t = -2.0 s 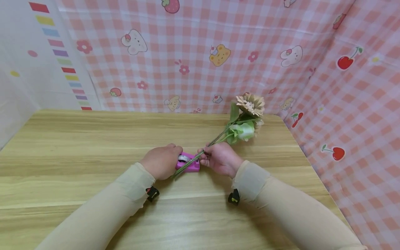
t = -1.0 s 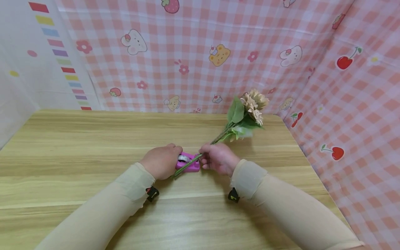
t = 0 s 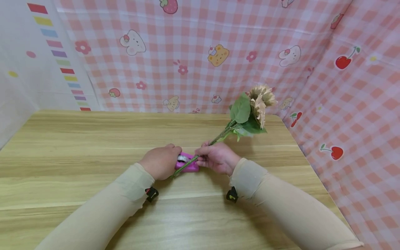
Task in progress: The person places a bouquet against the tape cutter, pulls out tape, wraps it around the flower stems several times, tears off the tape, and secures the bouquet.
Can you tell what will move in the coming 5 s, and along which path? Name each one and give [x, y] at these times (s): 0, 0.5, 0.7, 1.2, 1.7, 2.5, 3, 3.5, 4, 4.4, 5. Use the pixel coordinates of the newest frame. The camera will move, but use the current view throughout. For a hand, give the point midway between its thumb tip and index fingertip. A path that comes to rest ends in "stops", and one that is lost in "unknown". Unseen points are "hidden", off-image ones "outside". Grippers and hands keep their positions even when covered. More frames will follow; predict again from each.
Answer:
bouquet of artificial flowers: [234, 125] [234, 127] [235, 127] [237, 130] [234, 133] [233, 133] [232, 131] [229, 130] [231, 130] [234, 130] [235, 130]

